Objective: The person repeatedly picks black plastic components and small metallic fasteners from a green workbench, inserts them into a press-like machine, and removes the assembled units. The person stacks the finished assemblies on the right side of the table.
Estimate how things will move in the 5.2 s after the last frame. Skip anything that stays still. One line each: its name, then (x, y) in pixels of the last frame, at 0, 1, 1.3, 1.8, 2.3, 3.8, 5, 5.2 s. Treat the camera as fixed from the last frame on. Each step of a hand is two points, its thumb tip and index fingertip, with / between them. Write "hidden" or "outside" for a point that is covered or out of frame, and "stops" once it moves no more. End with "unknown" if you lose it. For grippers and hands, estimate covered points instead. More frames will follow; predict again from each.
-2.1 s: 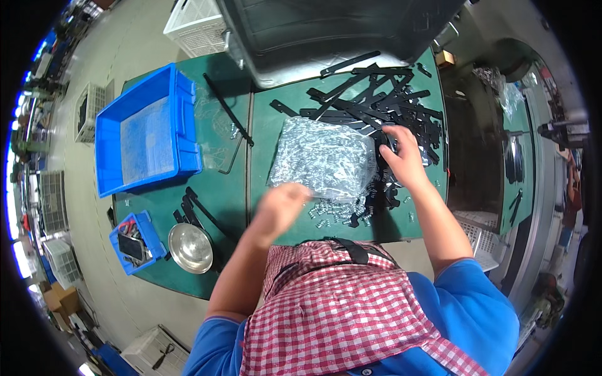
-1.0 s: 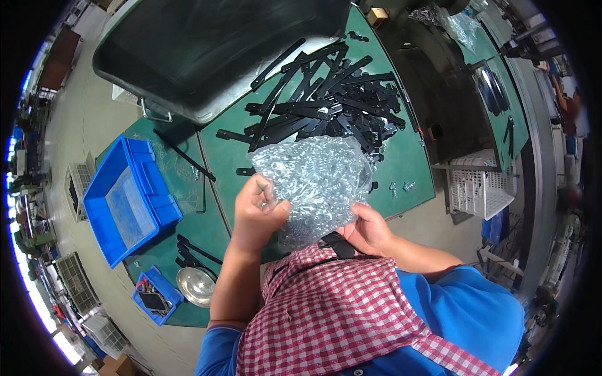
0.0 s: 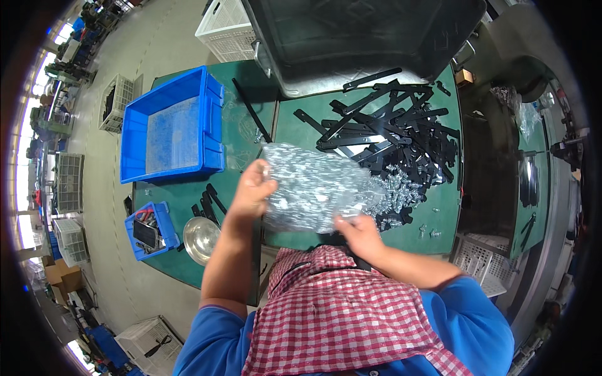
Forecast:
clear plastic bag of rivets: (315, 190) (289, 195) stops
black strip with angled end: hidden hidden hidden hidden hidden (515, 198) (519, 182) (521, 179)
flat black strip: hidden hidden hidden hidden (533, 201) (513, 171) (539, 183) (534, 184)
left hand: (278, 183)/(271, 169) (269, 145)/(260, 138) (274, 124)/(265, 119) (373, 216)/(383, 192) (399, 205)/(407, 182) (516, 186)/(513, 190) (516, 203)/(511, 213) (492, 226)/(486, 224)
right hand: (336, 220)/(333, 225) (387, 234)/(383, 229) (379, 267)/(378, 260) (387, 303)/(386, 298) (452, 310)/(452, 306) (510, 180)/(510, 176) (530, 184)/(529, 168) (526, 144)/(526, 134)

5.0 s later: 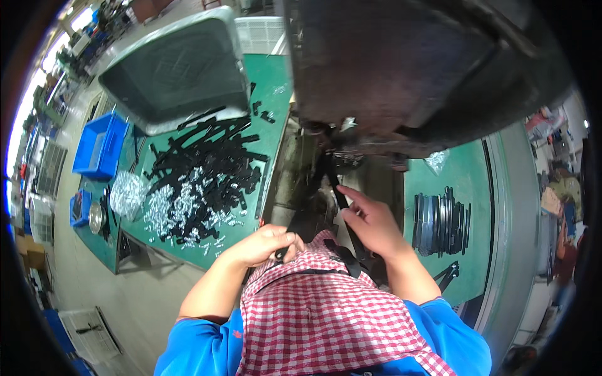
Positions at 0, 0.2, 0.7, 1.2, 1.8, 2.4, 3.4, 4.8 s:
black strip with angled end: (303, 205) (310, 202) (310, 202) (310, 202) (310, 202) (310, 202) (310, 202) (409, 260)
flat black strip: (343, 207) (326, 207) (326, 207) (326, 207) (326, 207) (326, 207) (326, 207) (418, 265)
small black bracket: hidden hidden hidden (218, 196) (282, 191) (337, 163) (336, 154) (427, 239)
left hand: (294, 235)/(298, 250) (272, 261)/(278, 260) (222, 234)/(218, 222) (218, 203)/(211, 200) (268, 191)/(271, 187) (298, 196)/(304, 172) (328, 156)/(331, 141) (345, 257)/(349, 244)
right hand: (346, 213)/(345, 187) (351, 155)/(353, 142) (332, 102)/(337, 100) (351, 117)/(361, 110) (334, 159)/(338, 151) (349, 163)/(345, 159) (338, 144)/(339, 134) (416, 252)/(410, 252)

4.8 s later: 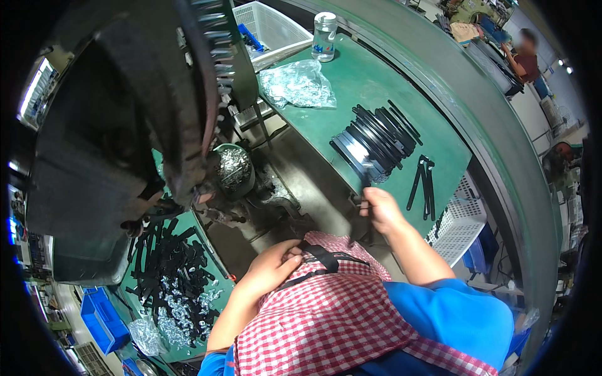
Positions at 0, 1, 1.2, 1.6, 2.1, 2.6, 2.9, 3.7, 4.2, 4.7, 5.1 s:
black strip with angled end: (359, 209) hidden hidden (444, 192) stops
flat black strip: (369, 209) hidden hidden (447, 197) stops
black strip with angled end: hidden hidden hidden (163, 222) (158, 234) (205, 259) (218, 258) (230, 251) stops
flat black strip: hidden (377, 129) (382, 133) (319, 193) (262, 233) (237, 243) (233, 246) (223, 249) stops
flat black strip: hidden (383, 127) (390, 129) (339, 186) (289, 225) (272, 224) (258, 221) (190, 146) (198, 156) (210, 145) hidden
left hand: (300, 259)/(297, 243) (185, 276)/(180, 271) (171, 255)/(161, 246) (177, 233)/(173, 229) (164, 232)/(171, 236) (207, 215)/(217, 223) (222, 241)/(235, 248) (182, 218)/(179, 210) (181, 197)/(181, 200) (154, 230)/(152, 230) (161, 208)/(161, 209)
right hand: (367, 190)/(363, 195) (384, 141)/(387, 139) (385, 132)/(382, 135) (337, 185)/(330, 191) (277, 219)/(279, 227) (260, 236)/(267, 242) (251, 236)/(259, 242) (187, 153)/(193, 141) (196, 163)/(200, 153) (194, 144)/(200, 140) (214, 196)/(216, 188)

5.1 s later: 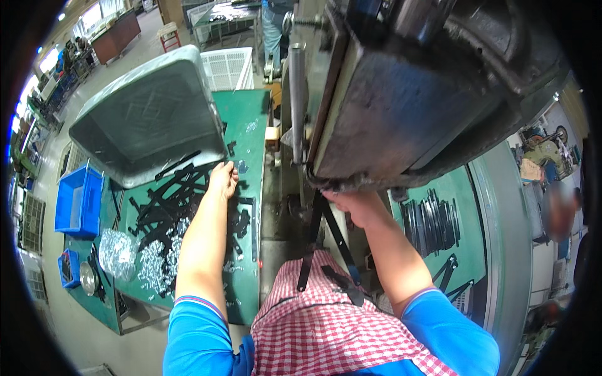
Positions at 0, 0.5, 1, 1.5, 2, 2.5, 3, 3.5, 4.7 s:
flat black strip: hidden hidden hidden (350, 227) (351, 222) (350, 219) (349, 215) (348, 212) (473, 304)
small black bracket: (239, 167) (251, 145) (302, 198) (316, 195) hidden hidden hidden hidden (440, 317)
small silver rivet: hidden hidden hidden hidden hidden hidden hidden (220, 235) (422, 325)
left hand: (233, 161)/(231, 161) (244, 149)/(244, 148) (290, 197)/(285, 190) (320, 196)/(310, 187) (218, 244)/(220, 239) (202, 242)/(204, 237) (228, 241)/(225, 227) (224, 237)/(221, 232) (430, 332)/(429, 327)
right hand: (327, 193)/(330, 187) (327, 203)/(328, 192) (314, 198)/(317, 184) (342, 193)/(341, 193) (334, 189)/(337, 192) (323, 182)/(323, 168) (323, 190)/(322, 170) (333, 182)/(332, 181) (449, 308)/(451, 300)

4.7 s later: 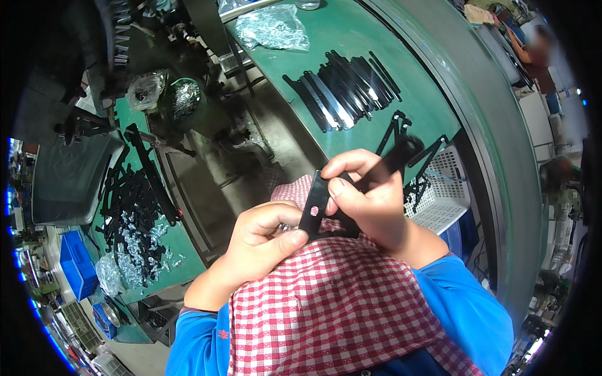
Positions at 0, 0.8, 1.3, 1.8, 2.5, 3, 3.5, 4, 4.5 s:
flat black strip: (386, 167) (362, 206) (374, 263) (334, 211) (216, 239) (225, 249) (241, 257) (228, 252) (215, 233)
small black bracket: (316, 205) (305, 227) (301, 262) (261, 231) (95, 303) hidden hidden hidden hidden
small black bracket: (127, 135) (127, 135) (127, 135) (127, 135) (127, 135) (127, 135) (132, 132) (147, 138) (155, 199)
left hand: (303, 236)/(310, 226) (301, 252)/(311, 240) (278, 256)/(267, 251) (260, 248)/(260, 247) (98, 298)/(100, 294) (132, 177)/(133, 173) (146, 140)/(138, 136) (147, 146)/(143, 148) (161, 210)/(159, 206)
right hand: (329, 186)/(324, 171) (322, 210)/(304, 190) (330, 259)/(320, 254) (308, 221)/(299, 212) (208, 247)/(207, 244) (215, 254)/(215, 251) (232, 258)/(232, 255) (221, 256)/(223, 250) (203, 241)/(204, 217)

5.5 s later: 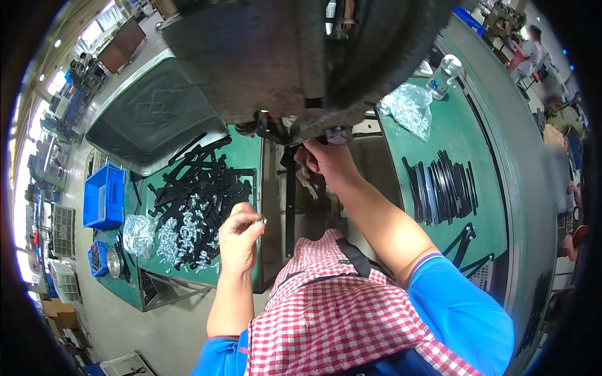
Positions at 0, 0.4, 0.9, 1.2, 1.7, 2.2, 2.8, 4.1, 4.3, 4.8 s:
black strip with angled end: (290, 205) (290, 205) (289, 205) (280, 207) (284, 204) (429, 231) (439, 248) (439, 248) (439, 248) hidden
flat black strip: (292, 205) (292, 205) (290, 205) (290, 207) (297, 207) (440, 236) (449, 250) (449, 250) (449, 250) hidden
flat black strip: (322, 141) (327, 158) (333, 176) (336, 176) (322, 147) (416, 244) (405, 225) (334, 199) (320, 194) (324, 201)
small black bracket: (293, 155) (293, 154) (296, 155) (295, 153) (292, 155) (435, 209) hidden hidden hidden hidden
black strip with angled end: (240, 172) (240, 172) (240, 172) (240, 172) (240, 172) (240, 172) (240, 172) (265, 164) (268, 171) (282, 199)
small silver rivet: (262, 221) (284, 152) (293, 153) (293, 153) hidden hidden hidden hidden hidden hidden
left hand: (264, 227)/(258, 220) (281, 160)/(273, 146) (288, 169)/(282, 161) (298, 211)/(300, 208) (296, 212)/(296, 211) (346, 247)/(347, 238) (248, 199)/(246, 191) (279, 165)/(286, 146) (281, 172)/(283, 150) (269, 247)/(269, 230)
right hand: (304, 138)/(302, 145) (301, 132)/(305, 138) (302, 141)/(307, 146) (306, 144)/(309, 147) (306, 145)/(303, 153) (421, 228)/(418, 232) (409, 211)/(399, 211) (327, 188)/(317, 195) (313, 183)/(306, 193) (319, 158)/(321, 167)

